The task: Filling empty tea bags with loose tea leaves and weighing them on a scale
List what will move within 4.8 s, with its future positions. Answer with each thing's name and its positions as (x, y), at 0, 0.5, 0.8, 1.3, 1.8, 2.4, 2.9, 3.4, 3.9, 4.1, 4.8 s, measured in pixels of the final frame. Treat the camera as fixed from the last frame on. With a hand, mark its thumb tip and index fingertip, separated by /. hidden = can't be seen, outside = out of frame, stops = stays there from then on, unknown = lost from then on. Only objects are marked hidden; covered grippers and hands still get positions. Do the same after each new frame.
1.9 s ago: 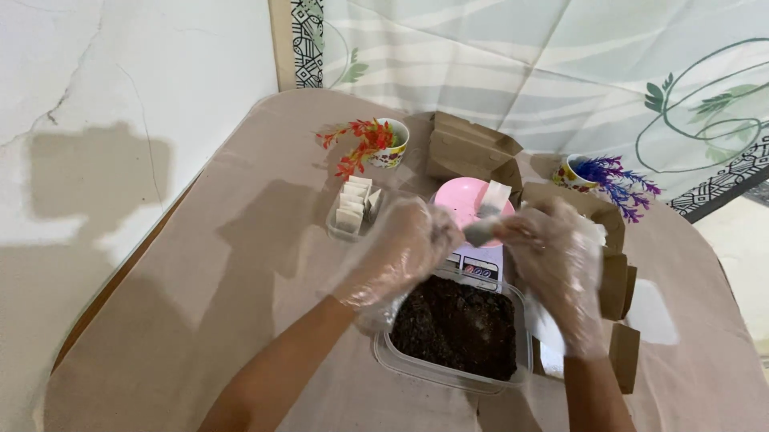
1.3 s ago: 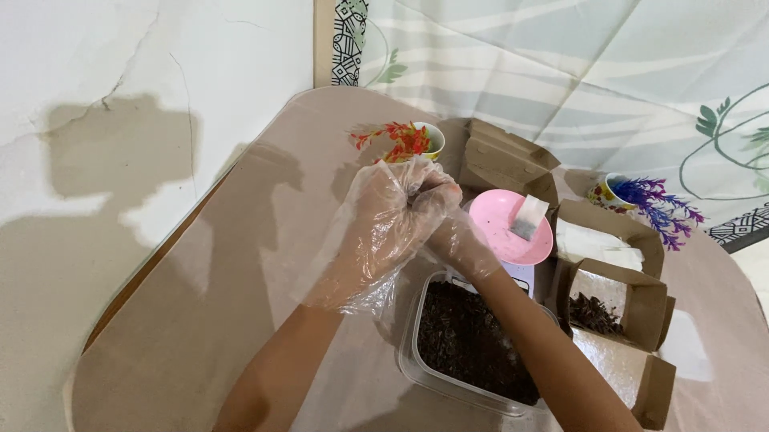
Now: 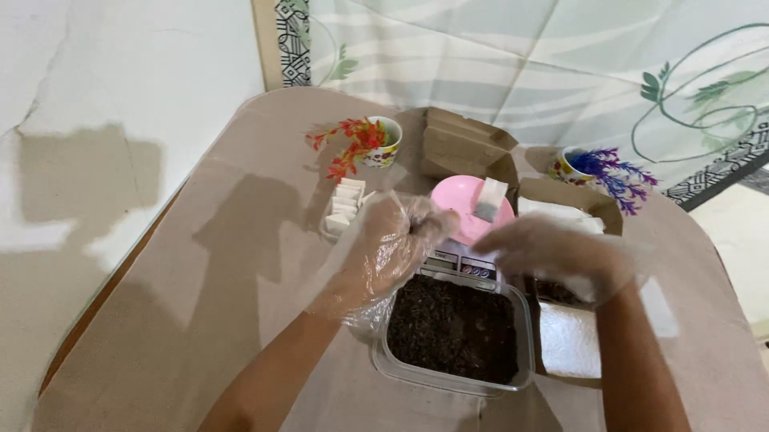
empty white tea bag: hidden hidden hidden hidden (610, 172) (498, 261) (507, 290) (487, 240) (473, 242) (491, 249) (509, 256)
left hand: (443, 222)/(422, 241) (469, 252)/(458, 243) (462, 248)/(462, 240) (468, 249)/(466, 246) (477, 246)/(472, 239) (498, 273)/(502, 258) (488, 285)/(480, 290) (456, 252)/(460, 233) (480, 232)/(466, 236) (468, 248)/(476, 240) (507, 254)/(509, 248)
right hand: (495, 261)/(467, 247) (538, 236)/(540, 222) (535, 228)/(545, 219) (563, 209)/(566, 211) (627, 163)/(631, 160) (498, 259)/(490, 237) (587, 239)/(569, 238) (519, 253)/(497, 224) (472, 263)/(486, 252) (487, 257)/(503, 252) (514, 250)/(516, 259)

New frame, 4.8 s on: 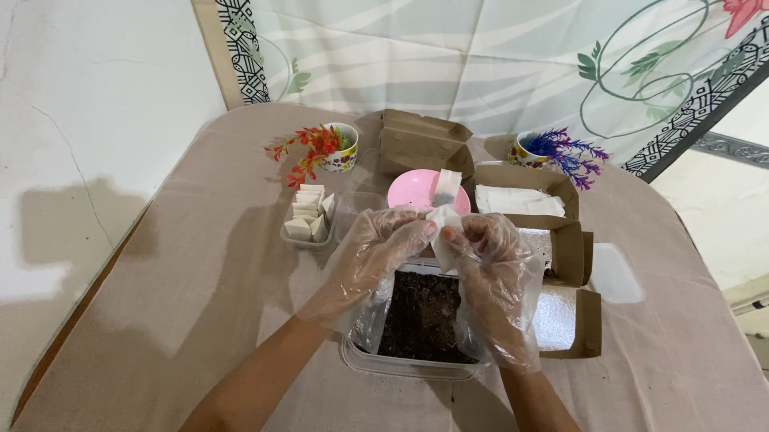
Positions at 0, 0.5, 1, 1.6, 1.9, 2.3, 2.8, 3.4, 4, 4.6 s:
empty white tea bag: (445, 234) (442, 250) (433, 253) (431, 263) (429, 251) (426, 248) (427, 246) (422, 243) (419, 241) (426, 274)
left hand: (440, 232)/(444, 227) (433, 241)/(437, 234) (435, 226)/(435, 228) (435, 221)/(422, 240) (422, 220)/(408, 240) (422, 229)/(419, 234) (420, 213)/(418, 224) (412, 209)/(416, 214) (419, 214)/(418, 214) (430, 247)/(427, 250)
right hand: (448, 227)/(454, 237) (442, 232)/(437, 216) (438, 231)/(444, 225) (438, 233)/(439, 226) (455, 229)/(449, 214) (423, 281)/(405, 263) (420, 280)/(406, 264) (419, 270)/(415, 244) (409, 277)/(411, 272) (440, 257)/(436, 237)

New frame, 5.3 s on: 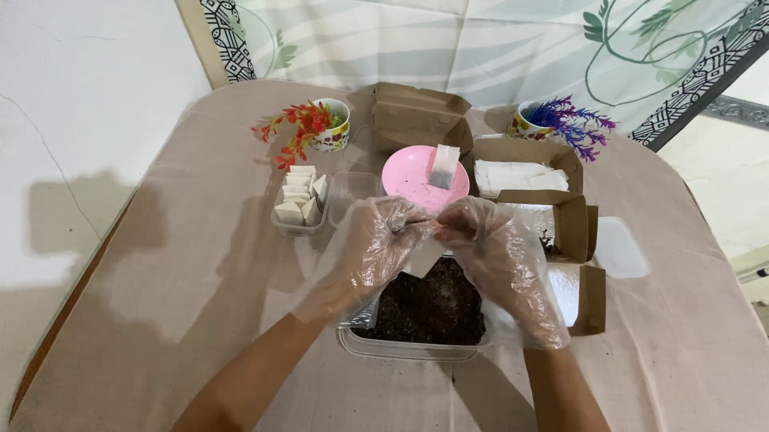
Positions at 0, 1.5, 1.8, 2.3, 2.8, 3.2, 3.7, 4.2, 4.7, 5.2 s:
empty white tea bag: (423, 253) (435, 202) (433, 198) (432, 201) (434, 200) (433, 200) (432, 198) (427, 192) (428, 233) (417, 268)
left hand: (427, 228)/(426, 228) (437, 223)/(430, 206) (429, 218)/(427, 205) (420, 217)/(415, 201) (433, 222)/(427, 204) (426, 222)/(423, 206) (427, 220)/(424, 207) (437, 217)/(432, 210) (415, 234)/(416, 234) (402, 250)/(416, 251)
right hand: (433, 216)/(443, 216) (446, 238)/(436, 220) (436, 227)/(436, 213) (452, 228)/(441, 208) (443, 224)/(439, 211) (443, 226)/(440, 209) (432, 225)/(435, 207) (416, 217)/(426, 218) (417, 238)/(421, 221) (421, 260)/(415, 243)

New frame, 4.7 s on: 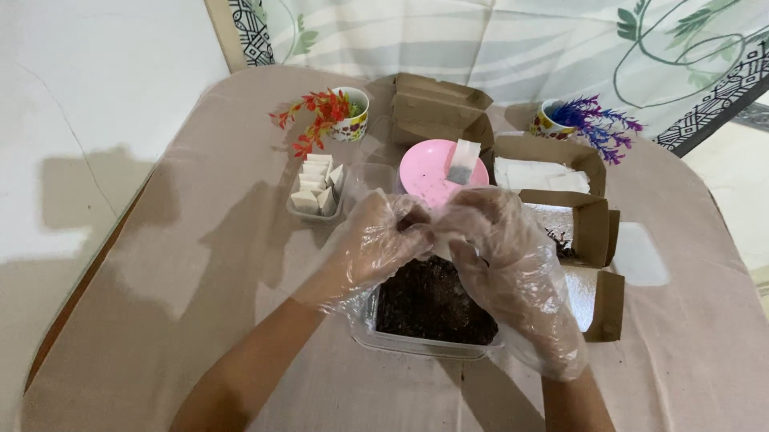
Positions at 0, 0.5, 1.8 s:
empty white tea bag: (449, 233) (435, 268) (439, 234)
left hand: (436, 233)/(437, 233) (422, 249)/(435, 250) (440, 216)/(447, 218)
right hand: (437, 237)/(442, 220) (440, 260)/(434, 242) (454, 225)/(464, 235)

